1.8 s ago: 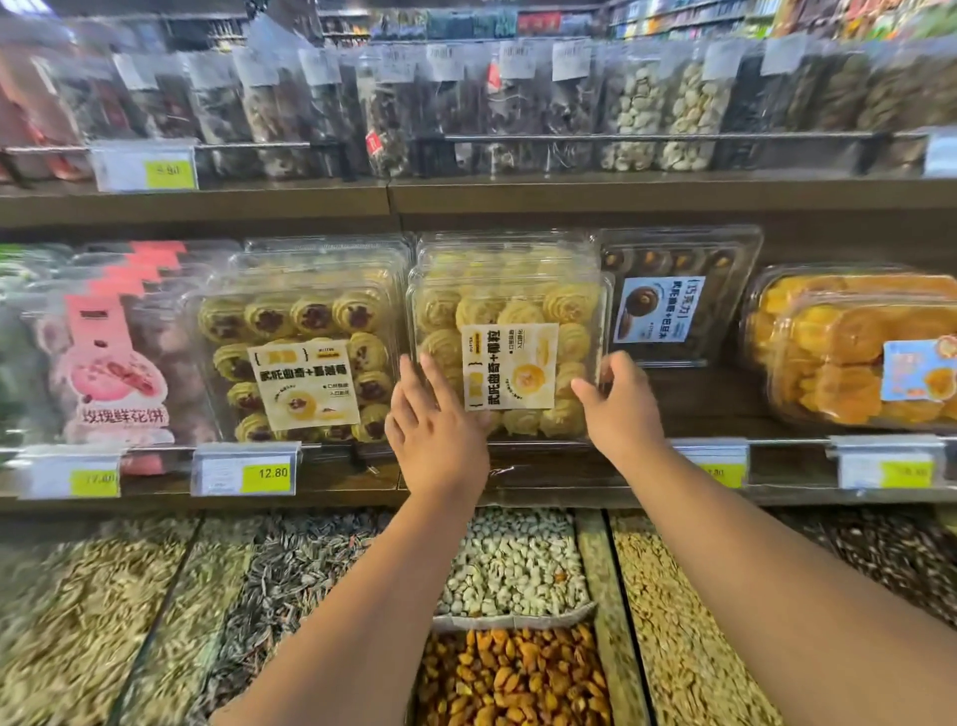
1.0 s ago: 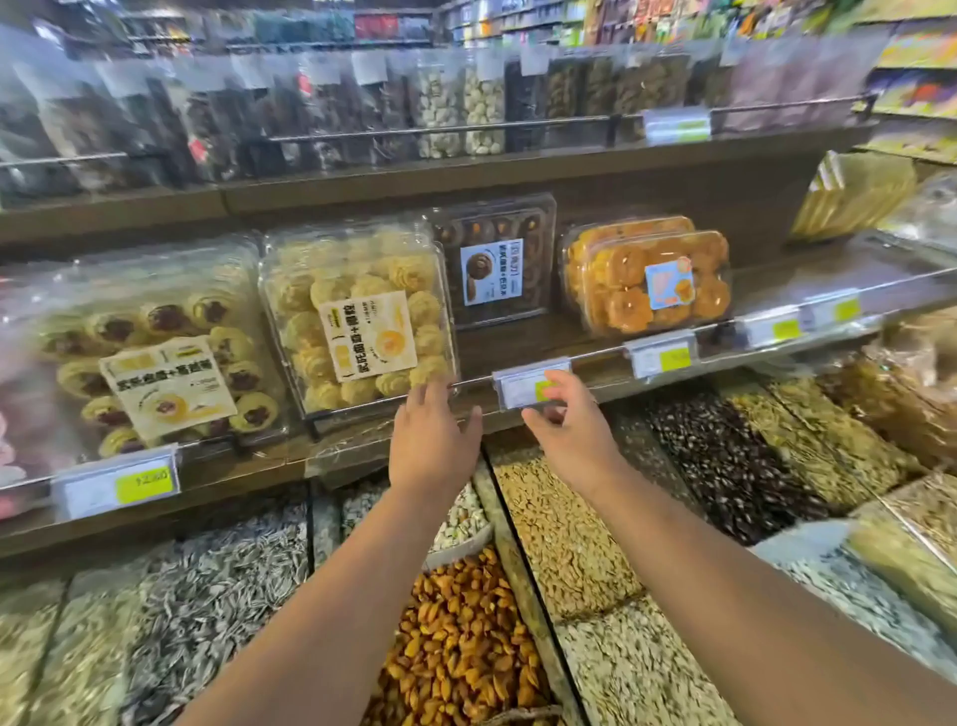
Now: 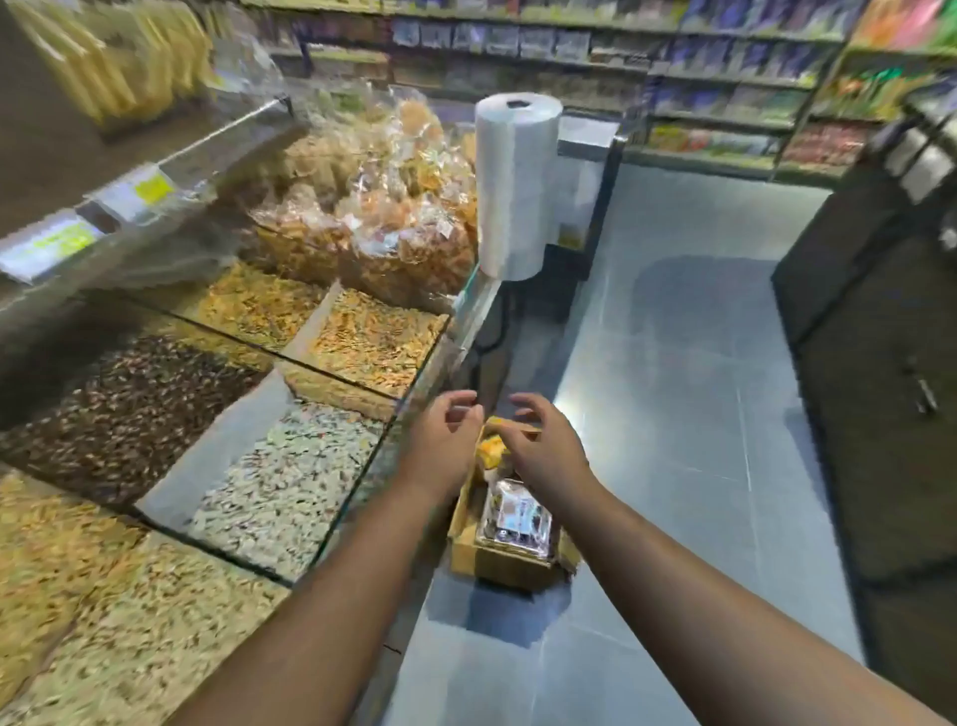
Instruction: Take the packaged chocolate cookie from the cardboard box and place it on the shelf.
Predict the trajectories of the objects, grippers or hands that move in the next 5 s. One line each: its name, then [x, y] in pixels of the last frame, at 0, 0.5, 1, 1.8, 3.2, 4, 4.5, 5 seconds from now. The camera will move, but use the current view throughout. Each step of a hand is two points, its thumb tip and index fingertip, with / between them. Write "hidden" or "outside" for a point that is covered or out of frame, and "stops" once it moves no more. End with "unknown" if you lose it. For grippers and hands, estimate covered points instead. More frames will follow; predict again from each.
clear box of chocolate almond cookies with blue label: [516, 518] [516, 518] [516, 518] [513, 514] [441, 384] outside outside outside
left hand: [481, 409]/[482, 399] [550, 405]/[549, 400] [527, 432]/[530, 436] [502, 506]/[503, 512] [412, 368]/[372, 393] outside outside outside
right hand: [501, 423]/[507, 399] [586, 428]/[594, 411] [573, 469]/[580, 468] [524, 511]/[546, 519] [492, 363]/[521, 332] outside outside outside

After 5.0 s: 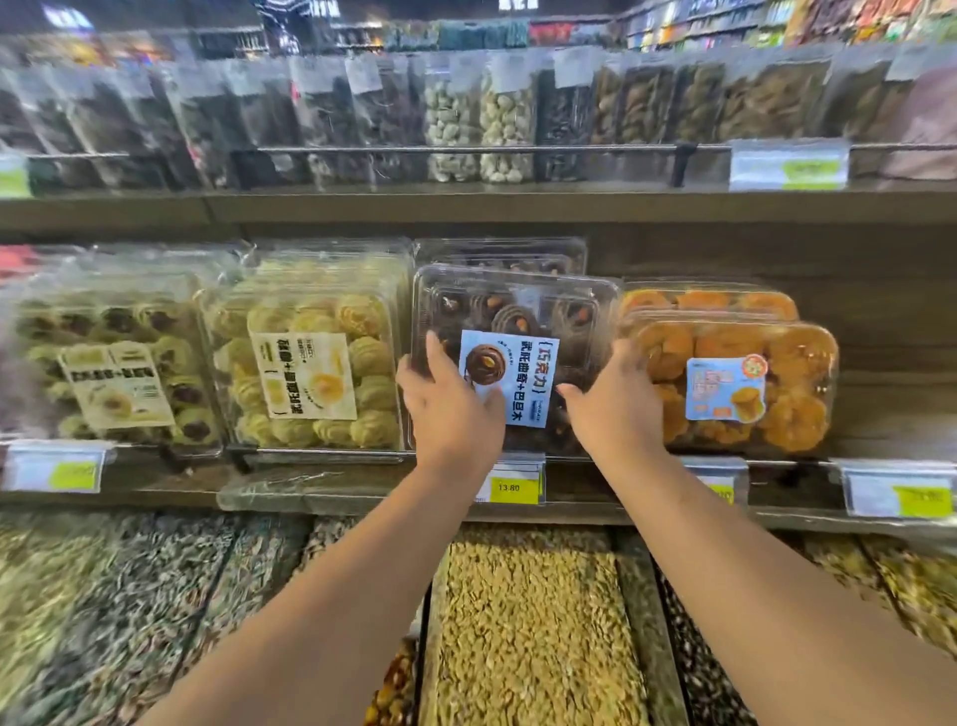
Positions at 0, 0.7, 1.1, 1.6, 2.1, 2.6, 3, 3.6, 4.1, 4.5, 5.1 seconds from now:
clear box of chocolate almond cookies with blue label: [511, 367] [510, 342] [505, 337] [488, 320] stops
left hand: [493, 386]/[425, 337] [486, 403]/[489, 328] [509, 413]/[475, 346] [641, 545]/[618, 465] outside unknown
right hand: [566, 380]/[618, 336] [528, 407]/[543, 348] [537, 424]/[552, 360] [691, 570]/[710, 506] outside unknown

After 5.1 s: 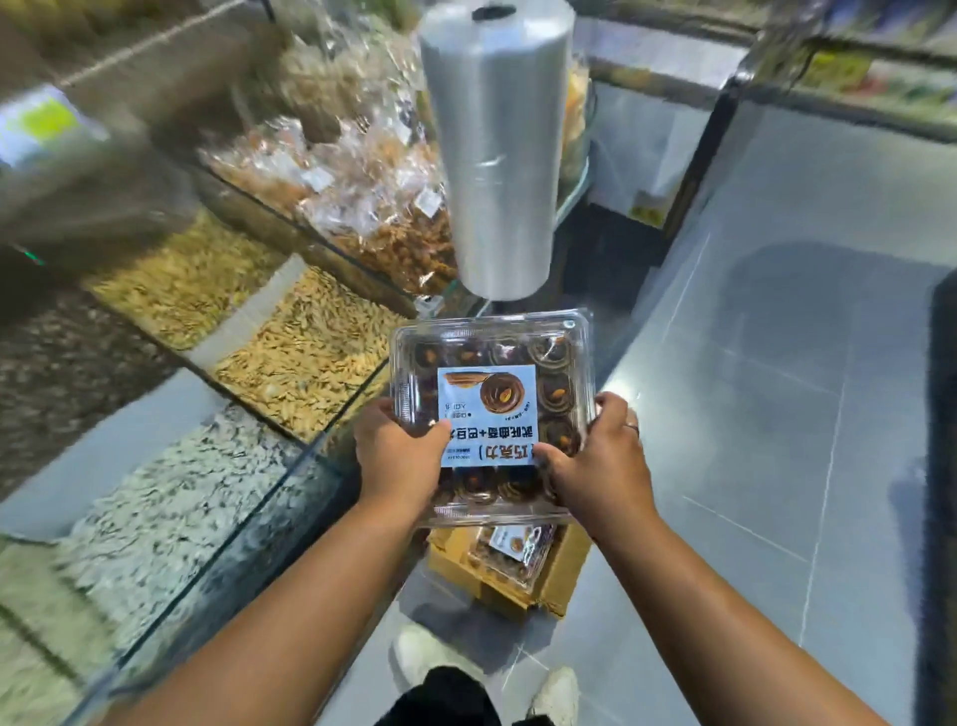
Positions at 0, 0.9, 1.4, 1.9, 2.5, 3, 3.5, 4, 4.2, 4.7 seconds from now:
clear box of chocolate almond cookies with blue label: [490, 416] outside outside outside outside outside stops
left hand: [442, 419]/[399, 409] outside unknown
right hand: [537, 443]/[592, 399] outside outside outside outside outside outside [280, 440]/[298, 415] [432, 440]/[442, 416] [546, 473]/[552, 466]

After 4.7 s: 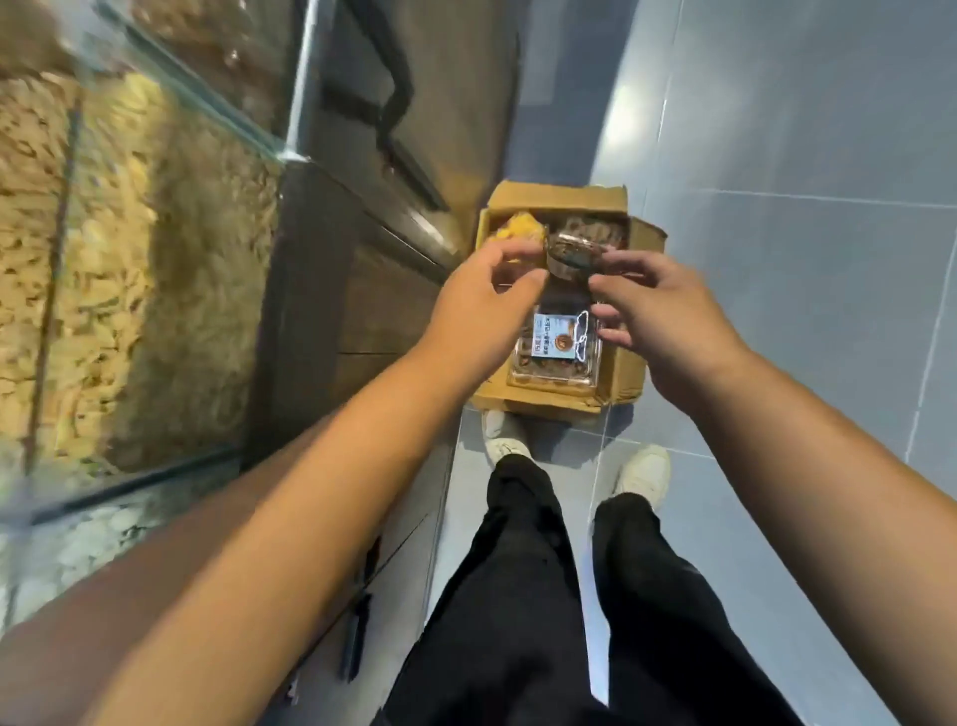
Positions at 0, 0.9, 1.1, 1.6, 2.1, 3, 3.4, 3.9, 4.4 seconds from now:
clear box of chocolate almond cookies with blue label: [556, 338] [557, 336] [549, 336] [553, 312] [533, 264] hidden hidden hidden hidden
left hand: [541, 277]/[545, 253] [538, 338]/[515, 329] [535, 335]/[523, 340] [531, 310]/[505, 308] [481, 314]/[440, 325] unknown
right hand: [585, 281]/[591, 262] [560, 344]/[598, 330] [558, 343]/[593, 332] [580, 321]/[615, 300] [612, 298]/[693, 195] unknown

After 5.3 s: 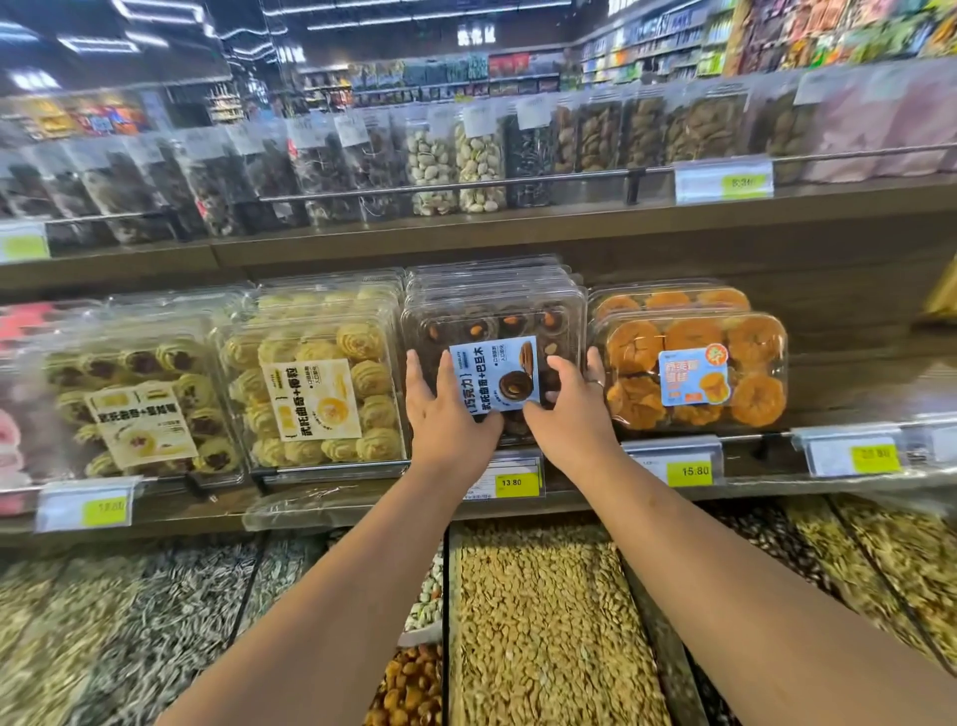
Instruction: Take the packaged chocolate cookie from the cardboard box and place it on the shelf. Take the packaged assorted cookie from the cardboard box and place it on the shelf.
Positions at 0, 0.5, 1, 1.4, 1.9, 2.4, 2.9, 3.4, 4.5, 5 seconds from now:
left hand: [496, 408]/[446, 351] [543, 506]/[503, 436] outside/[808, 719] outside unknown
right hand: [529, 403]/[549, 356] [595, 500]/[609, 450] outside outside unknown

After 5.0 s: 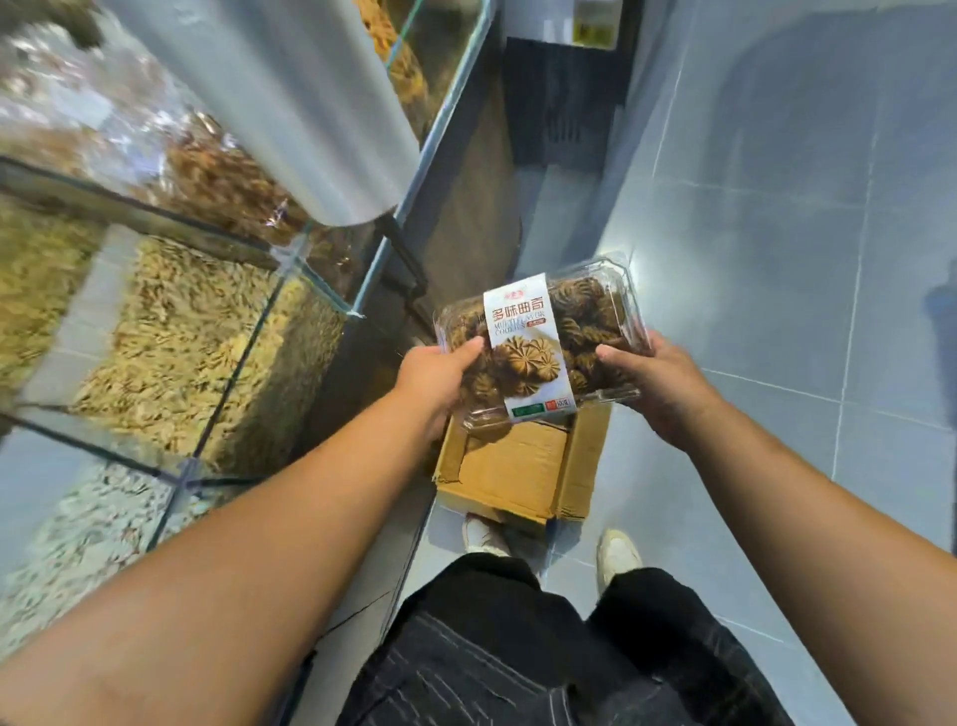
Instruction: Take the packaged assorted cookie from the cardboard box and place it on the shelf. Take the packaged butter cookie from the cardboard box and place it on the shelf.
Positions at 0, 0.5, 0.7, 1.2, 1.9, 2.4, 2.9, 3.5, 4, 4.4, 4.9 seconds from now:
oblong box of brown swirl cookies with white band: [538, 344] [405, 316] [261, 349] outside outside outside outside outside outside outside hidden
left hand: [479, 346]/[476, 354] [280, 335]/[246, 367] [36, 409]/[11, 466] outside outside outside outside outside outside [82, 345]/[66, 310] [476, 331]/[471, 312]
right hand: [593, 351]/[594, 330] [477, 314]/[505, 253] [303, 339]/[332, 257] outside outside outside outside outside outside [111, 351]/[158, 298] [493, 356]/[518, 327]

